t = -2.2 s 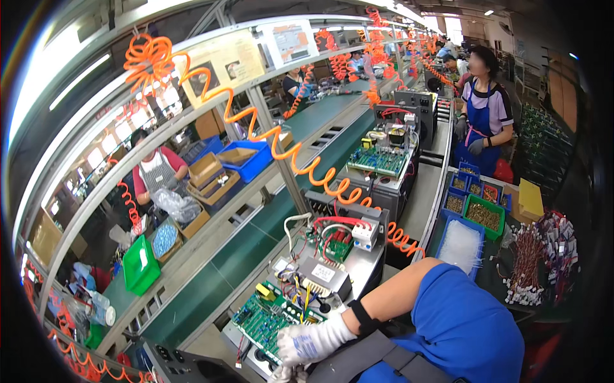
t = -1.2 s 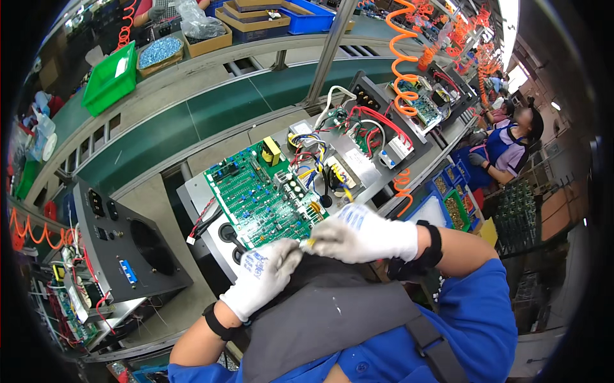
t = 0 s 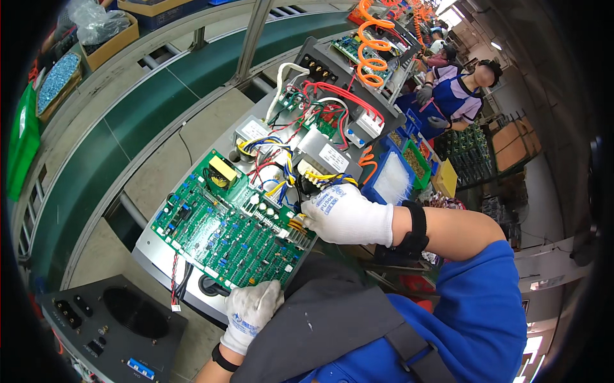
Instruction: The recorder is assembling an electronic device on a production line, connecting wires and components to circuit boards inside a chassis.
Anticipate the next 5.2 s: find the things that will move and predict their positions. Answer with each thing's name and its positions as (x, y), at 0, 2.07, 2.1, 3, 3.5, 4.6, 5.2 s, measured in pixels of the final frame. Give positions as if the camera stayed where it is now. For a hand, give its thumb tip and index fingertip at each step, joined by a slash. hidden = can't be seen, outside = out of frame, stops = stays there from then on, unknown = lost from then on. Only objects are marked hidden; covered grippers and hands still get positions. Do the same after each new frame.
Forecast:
yellow and blue twisted wire bundle: (331, 178) (335, 204) stops
long red wire: (350, 95) (366, 84) (373, 85) (342, 89) (338, 104) (386, 72) (387, 87)
black sleeved cable: hidden hidden hidden hidden (351, 73) (348, 124) (356, 128)
orange coiled air hose: (371, 57) (371, 57) (371, 57) (370, 63) (422, 65) (369, 30) (369, 30)
left hand: (281, 293)/(274, 293) (270, 302)/(269, 295) (271, 294)/(270, 286) (321, 41)/(315, 44) (346, 51)/(336, 36) (243, 185)/(226, 172) (259, 208)/(244, 198)
right hand: (310, 224)/(316, 216) (359, 77)/(343, 60) (367, 74)/(351, 57) (367, 79)/(349, 61) (425, 77)/(428, 68) (418, 79)/(406, 85) (279, 169)/(258, 159)

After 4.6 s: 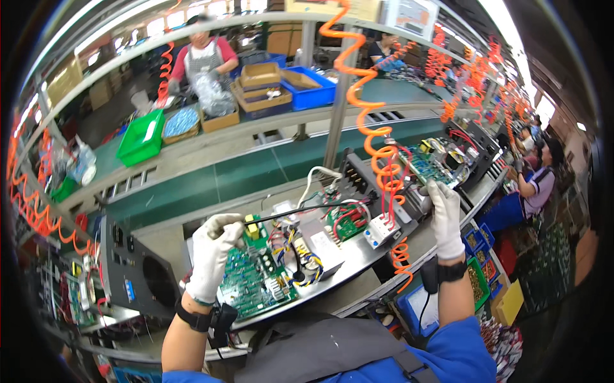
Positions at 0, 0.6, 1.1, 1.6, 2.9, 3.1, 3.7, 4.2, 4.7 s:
long red wire: (398, 177) (387, 190) stops
black sleeved cable: (302, 209) (320, 208) (319, 186) (322, 198) (333, 208) (329, 208) (302, 215) stops
red and black wires with white connector: (194, 273) (194, 273) (194, 273) (194, 273) (201, 278) (201, 276) (187, 261) (191, 265) (195, 268)
left hand: (240, 226)/(239, 219) (251, 248)/(245, 238) (289, 244)/(281, 210) (286, 237)/(285, 201) (200, 295)/(186, 277) (195, 291)/(193, 282) (177, 266)/(180, 261) (181, 279)/(199, 267) (184, 264)/(190, 272)
right hand: (429, 181)/(421, 188) (277, 234)/(270, 224) (258, 181)/(249, 180) (290, 269)/(294, 265) (297, 273)/(298, 264) (299, 273)/(308, 268) (238, 270)/(239, 246) (192, 295)/(190, 287) (326, 183)/(324, 158)

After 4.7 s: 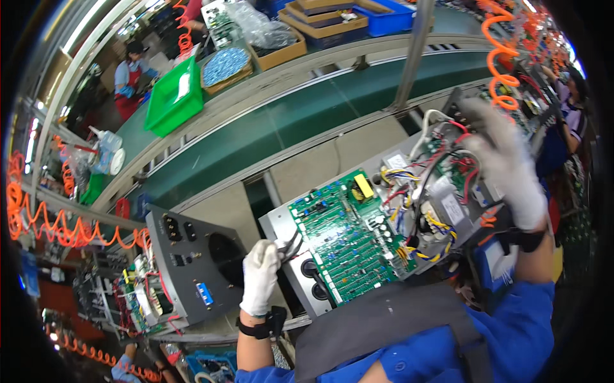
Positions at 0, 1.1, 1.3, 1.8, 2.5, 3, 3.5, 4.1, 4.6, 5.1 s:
red and black wires with white connector: (289, 248) (297, 241) (297, 242) (286, 234) stops
multicolored wire harness with black sleeve: hidden hidden hidden hidden (341, 321) (378, 318) (312, 318) (318, 287) (307, 281) (297, 282)
left hand: (272, 245)/(279, 250) (285, 221)/(279, 235) (284, 223)/(280, 238) (282, 214)/(274, 223) (335, 323)/(336, 319) (367, 321)/(374, 304) (340, 331)/(338, 321) (323, 292)/(313, 295) (319, 294)/(308, 301) (315, 299)/(304, 305)
right hand: (472, 140)/(466, 108) (508, 160)/(504, 144) (506, 156)/(501, 143) (494, 148)/(490, 138) (351, 337)/(348, 321) (377, 306)/(373, 304) (395, 319)/(381, 293) (493, 251)/(490, 246) (490, 268)/(494, 262) (509, 257)/(510, 256)

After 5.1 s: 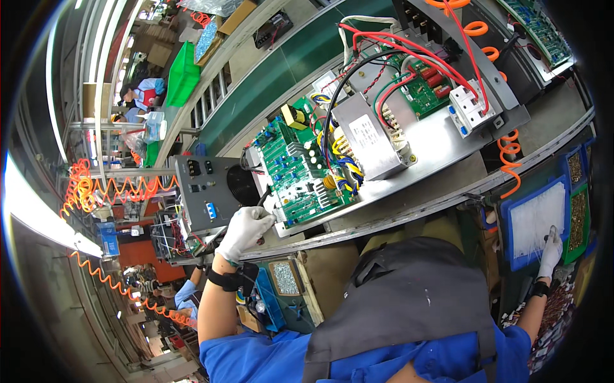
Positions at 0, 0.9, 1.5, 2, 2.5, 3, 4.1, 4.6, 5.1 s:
multicolored wire harness with black sleeve: (263, 203) (264, 205) (266, 224) (262, 236) (262, 236) (262, 213) (269, 226) stops
white cable tie: hidden (582, 219) hidden hidden hidden (331, 223) (290, 226) stops
left hand: (273, 218)/(269, 223) (276, 220)/(270, 227) (283, 210)/(280, 217) (270, 263)/(283, 253) (287, 274)/(294, 266) (284, 217)/(277, 208) (288, 233)/(289, 228) (291, 226)/(286, 215) (286, 230)/(291, 219)
right hand: (552, 229)/(554, 228) (579, 214)/(571, 206) (433, 262)/(430, 261) (297, 280)/(308, 263) (301, 276)/(298, 270) (339, 234)/(340, 225) (302, 232)/(293, 226) (296, 232)/(299, 228) (302, 228)/(306, 224)

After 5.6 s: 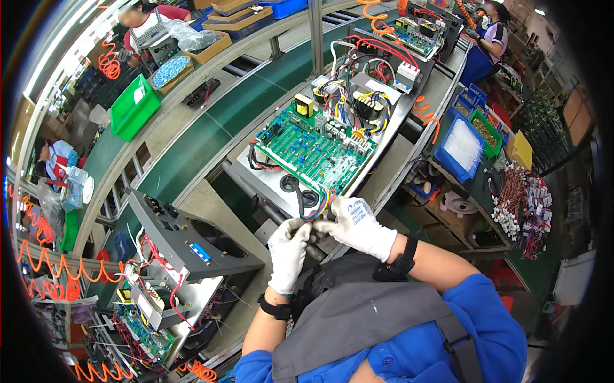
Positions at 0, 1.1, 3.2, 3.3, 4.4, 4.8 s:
multicolored wire harness with black sleeve: (316, 210) (305, 198) (314, 195) (315, 195) (314, 189) (316, 195)
white cable tie: (313, 222) (304, 211) (331, 218) (331, 218) (325, 217) (335, 233)
left hand: (307, 226)/(309, 224) (300, 220)/(295, 209) (321, 223)/(326, 201) (322, 223)/(326, 201) (318, 214)/(321, 205) (323, 241)/(325, 234)
right hand: (319, 225)/(330, 214) (313, 208)/(324, 204) (337, 227)/(333, 220) (337, 228)/(332, 221) (324, 248)/(325, 243) (372, 215)/(371, 219)

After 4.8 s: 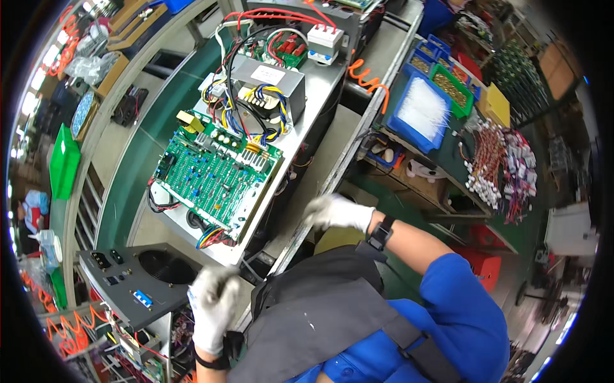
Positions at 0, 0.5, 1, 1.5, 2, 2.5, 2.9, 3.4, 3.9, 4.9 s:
white cable tie: hidden (343, 208) (318, 218) (290, 229) hidden hidden hidden hidden (306, 174) (311, 179)
left hand: (237, 280)/(238, 272) (305, 261)/(301, 263) (273, 218)/(266, 220) (291, 232)/(286, 231) (268, 236)/(266, 236) (268, 236)/(265, 239) (268, 235)/(265, 238) (269, 237)/(268, 235) (307, 178)/(300, 173) (335, 193)/(338, 193)
right hand: (307, 222)/(310, 223) (322, 195)/(325, 191) (410, 118)/(406, 112) (292, 226)/(296, 231) (312, 179)/(313, 178) (313, 178)/(312, 178) (314, 178)/(312, 178) (314, 177)/(313, 175) (313, 172)/(309, 171) (331, 188)/(329, 189)

